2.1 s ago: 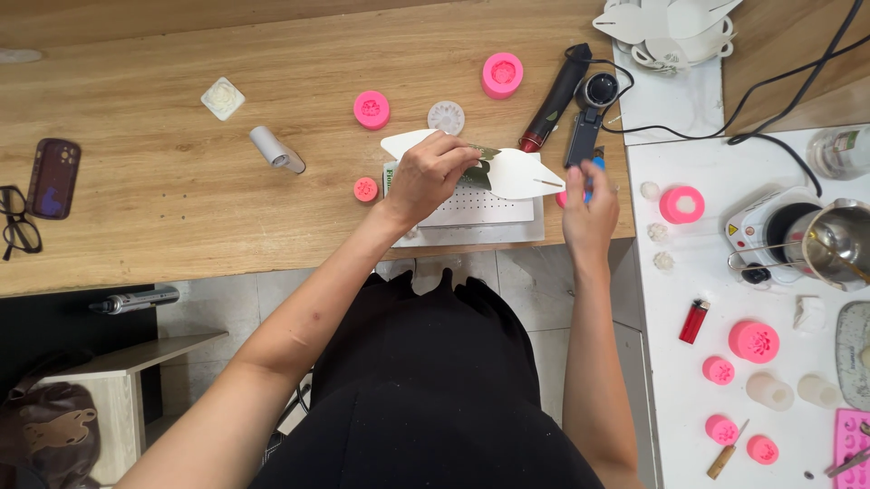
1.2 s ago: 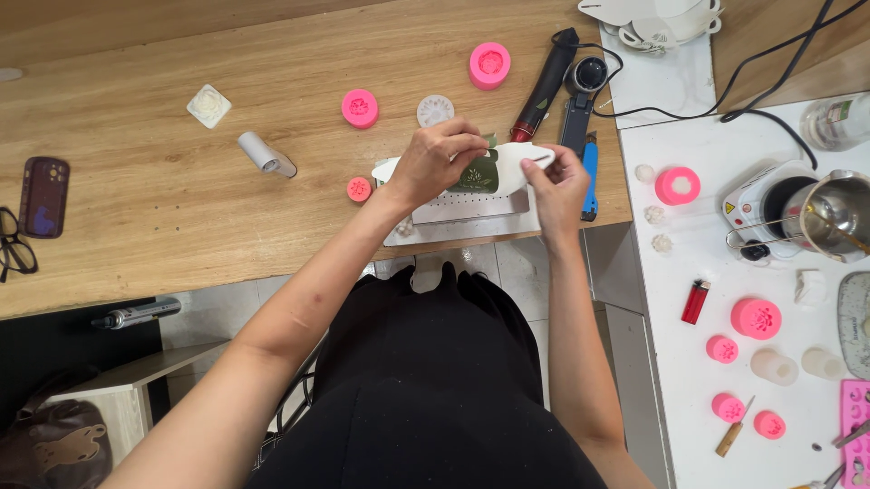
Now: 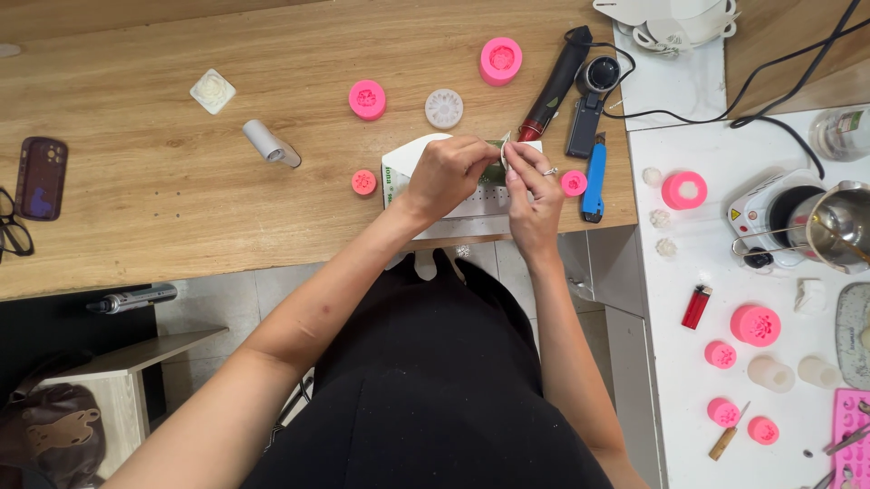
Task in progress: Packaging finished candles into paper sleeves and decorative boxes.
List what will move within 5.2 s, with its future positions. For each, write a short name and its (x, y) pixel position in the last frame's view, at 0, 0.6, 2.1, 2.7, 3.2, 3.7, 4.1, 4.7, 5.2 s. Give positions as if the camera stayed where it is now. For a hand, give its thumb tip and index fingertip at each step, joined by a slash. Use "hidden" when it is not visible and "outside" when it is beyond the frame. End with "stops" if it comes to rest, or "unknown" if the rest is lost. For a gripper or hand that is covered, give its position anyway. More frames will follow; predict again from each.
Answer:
green and white folding paper gift box: (489, 170) (484, 176) (497, 175) (503, 180) (475, 195) (472, 191) (471, 189) (481, 186) (480, 180)
white flower candle in clear wrap: hidden hidden hidden (490, 184) (456, 204) (451, 198) (465, 192) (484, 199) (475, 191)
left hand: (491, 159)/(493, 154) (480, 160)/(482, 159) (492, 175)/(496, 148) (496, 143)/(496, 133) (467, 139)/(480, 122) (460, 124)/(471, 116) (472, 148)/(472, 114) (478, 198)/(476, 170) (481, 169)/(479, 79)
right hand: (510, 172)/(509, 145) (499, 169)/(502, 151) (525, 160)/(522, 160) (539, 162)/(550, 146) (541, 233)/(579, 189) (485, 241)/(467, 199) (494, 249)/(480, 194) (487, 229)/(498, 174) (502, 225)/(487, 180)

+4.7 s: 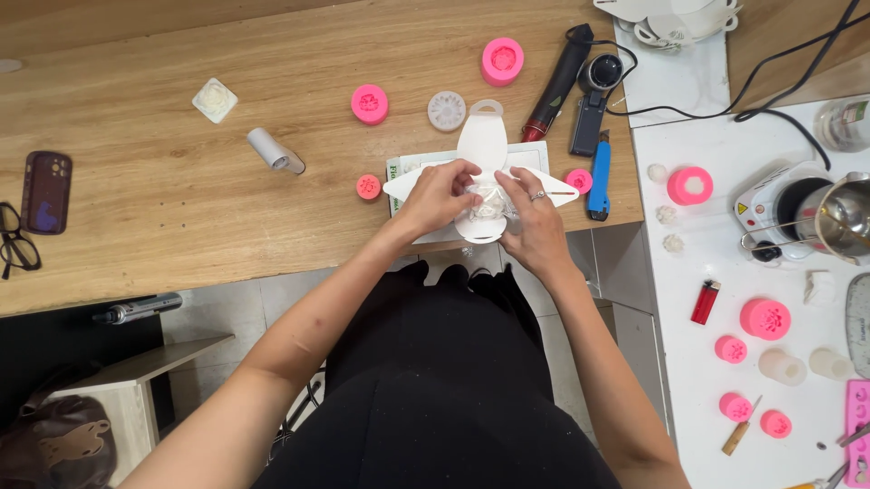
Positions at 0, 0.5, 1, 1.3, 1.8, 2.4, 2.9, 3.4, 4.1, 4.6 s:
green and white folding paper gift box: (483, 187) (482, 182) (480, 175) (488, 171) (490, 172) (492, 168) (491, 167) (491, 167) (487, 174) (495, 179)
white flower candle in clear wrap: (487, 201) (477, 193) (478, 179) hidden hidden hidden hidden hidden hidden hidden
left hand: (480, 199)/(477, 172) (482, 171)/(479, 81) (474, 165)/(479, 96) (472, 171)/(486, 147) (485, 179)/(484, 151) (491, 172)/(497, 159) (493, 167)/(493, 158) (487, 165)/(496, 152) (494, 169)/(503, 160) (500, 170)/(502, 166)
right hand: (489, 230)/(499, 176) (504, 226)/(489, 182) (500, 239)/(492, 204) (500, 180)/(500, 173) (502, 174)/(504, 159) (500, 172)/(505, 167) (498, 186)/(506, 169) (504, 187)/(502, 149) (516, 159)/(500, 143) (535, 215)/(546, 217)

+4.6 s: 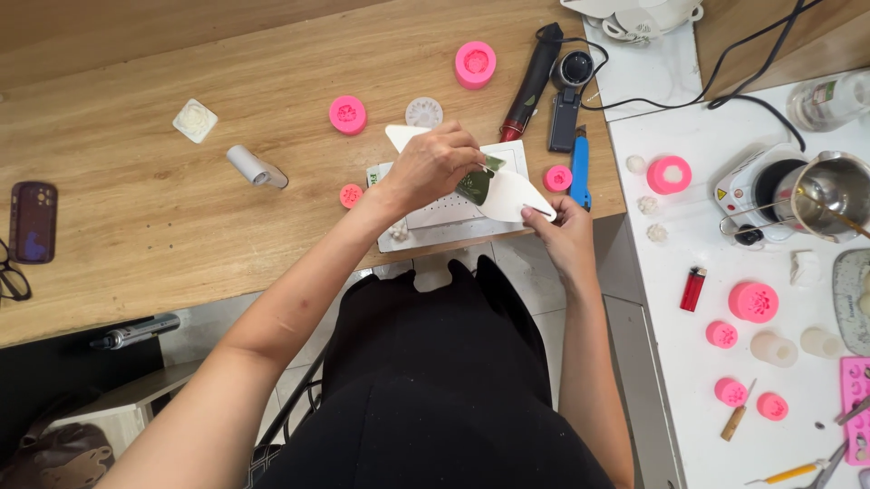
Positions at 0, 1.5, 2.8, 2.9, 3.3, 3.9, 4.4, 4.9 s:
left hand: (480, 170)/(482, 166) (476, 169)/(484, 157) (479, 175)/(470, 169) (480, 167)/(469, 168) (477, 163)/(467, 166) (465, 169)/(472, 162) (470, 178)/(471, 172) (473, 178)/(466, 176)
right hand: (520, 212)/(531, 214) (496, 176)/(492, 156) (481, 174)/(491, 174) (484, 176)/(491, 176) (487, 173)/(490, 174) (489, 176)/(494, 173) (491, 183)/(493, 171) (497, 183)/(494, 173)

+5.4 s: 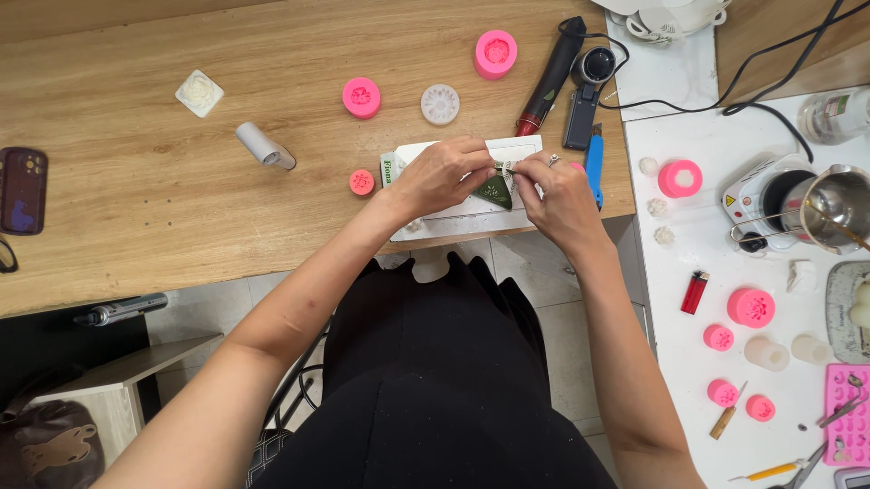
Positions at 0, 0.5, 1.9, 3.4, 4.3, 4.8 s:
green and white folding paper gift box: (493, 185) (493, 185) (487, 178) (484, 168) (474, 170) (423, 173)
left hand: (494, 174)/(487, 169) (495, 176)/(493, 171) (491, 160)/(481, 162) (457, 139)/(455, 125) (404, 122)/(407, 119) (356, 105)/(364, 115)
right hand: (517, 179)/(517, 172) (505, 175)/(507, 166) (500, 174)/(509, 174) (496, 185)/(504, 148) (490, 180)/(486, 151) (508, 186)/(490, 160)

